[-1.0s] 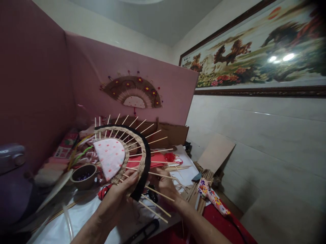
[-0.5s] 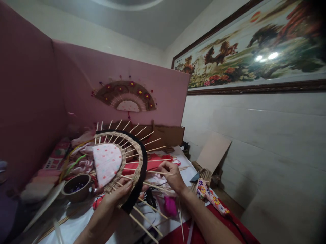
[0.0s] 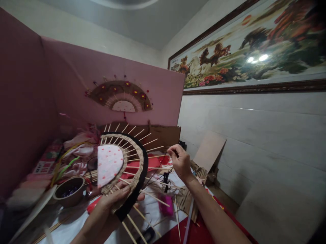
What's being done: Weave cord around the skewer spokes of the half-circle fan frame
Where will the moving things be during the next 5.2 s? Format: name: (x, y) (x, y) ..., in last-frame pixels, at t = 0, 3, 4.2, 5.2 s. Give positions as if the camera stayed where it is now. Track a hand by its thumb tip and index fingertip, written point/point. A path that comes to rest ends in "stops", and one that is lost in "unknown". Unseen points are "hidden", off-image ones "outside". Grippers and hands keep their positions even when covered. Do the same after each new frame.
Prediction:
half-circle skewer fan frame: (125, 166) (140, 186) (151, 187) (149, 185)
black cord: (167, 169) hidden (113, 183) (123, 173)
right hand: (169, 149)/(170, 153) (154, 158)/(150, 164) (159, 164)/(156, 169) (160, 162)/(156, 168)

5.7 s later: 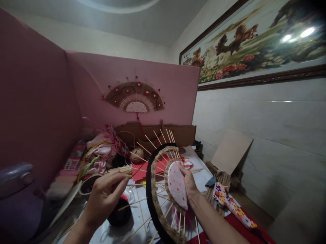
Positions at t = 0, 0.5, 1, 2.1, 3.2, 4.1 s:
half-circle skewer fan frame: (166, 186) (166, 186) (166, 186) (165, 185) (170, 183) (172, 175)
black cord: (135, 172) (132, 182) (132, 175) (143, 179) (148, 187) (147, 181)
left hand: (128, 181)/(132, 180) (127, 174)/(129, 186) (126, 171)/(131, 185) (139, 185)/(139, 188) (151, 192)/(153, 189) (143, 186)/(147, 193)
right hand: (176, 164)/(171, 166) (178, 163)/(173, 168) (179, 162)/(175, 166) (180, 162)/(174, 166) (184, 162)/(178, 164) (187, 161)/(181, 163)

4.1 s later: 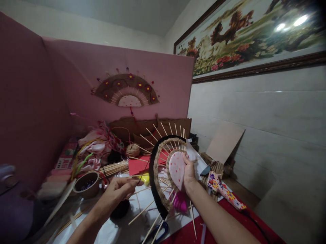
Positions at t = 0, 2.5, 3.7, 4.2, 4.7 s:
half-circle skewer fan frame: (168, 168) (176, 158) (179, 156) stops
black cord: (142, 176) (149, 183) (152, 184) (159, 181) (160, 184)
left hand: (138, 180)/(143, 187) (148, 191)/(152, 190) (148, 191)/(150, 186) (150, 192)/(158, 183) (154, 195)/(162, 187)
right hand: (182, 154)/(177, 156) (193, 151)/(188, 152) (199, 152)/(193, 151) stops

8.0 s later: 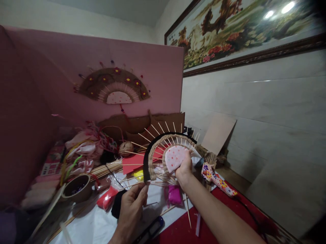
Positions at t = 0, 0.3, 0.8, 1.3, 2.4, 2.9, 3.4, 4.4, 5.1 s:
half-circle skewer fan frame: (168, 152) (163, 152) (161, 151) (159, 152) (212, 146) (192, 145) (207, 146) (199, 147) (164, 155)
black cord: (145, 183) (138, 185) (133, 187) (130, 186) (134, 161) (155, 169) (146, 170) (150, 169) (140, 207)
left hand: (149, 186)/(150, 186) (144, 185)/(143, 189) (139, 183)/(138, 197) (135, 184)/(136, 195) (119, 176)/(123, 172) (144, 175)/(145, 154) (147, 172)/(146, 173) (144, 171)/(145, 157) (144, 191)/(145, 194)
right hand: (189, 148)/(178, 147) (175, 148)/(172, 149) (157, 159)/(152, 159) unknown

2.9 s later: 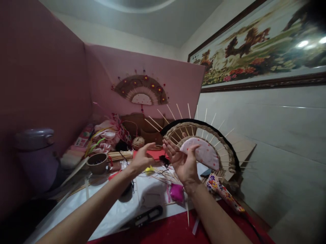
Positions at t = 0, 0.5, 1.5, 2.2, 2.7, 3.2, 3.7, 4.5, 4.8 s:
half-circle skewer fan frame: (201, 144) (217, 149) (208, 148) (173, 153) (172, 159) stops
black cord: (163, 160) (155, 159) (157, 162) (145, 188) (140, 186) (141, 191) (132, 180) (130, 183) (126, 179)
left hand: (154, 162)/(157, 146) (156, 161)/(154, 163) (152, 162)/(155, 151) (151, 175)/(151, 179) (142, 183)/(140, 178) (146, 185)/(146, 181) (133, 170)/(132, 176) (128, 168)/(127, 176) (118, 162)/(120, 172)
right hand: (198, 143)/(178, 135) (202, 143)/(189, 135) (194, 145)/(184, 137) (172, 151)/(163, 159) (157, 158)/(154, 169) (144, 177)/(144, 181) (153, 173)/(154, 179) (143, 201)/(147, 203) (147, 197)/(153, 201)

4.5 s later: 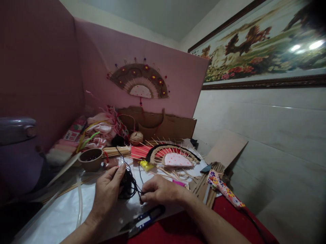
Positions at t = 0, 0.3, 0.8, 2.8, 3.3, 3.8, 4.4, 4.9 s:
black cord: (129, 182) (125, 177) (114, 163) (130, 170) (138, 157) (131, 169) (139, 180) (139, 179)
left hand: (128, 165)/(126, 174) (116, 159)/(118, 169) (94, 148)/(97, 153) (130, 164)/(126, 178) unknown
right hand: (144, 200)/(148, 203) (148, 195)/(155, 199) (150, 171)/(152, 180) (162, 155)/(158, 146) (186, 144)/(181, 152) (158, 157)/(162, 163) (163, 153)/(161, 161) (143, 173)/(146, 177)

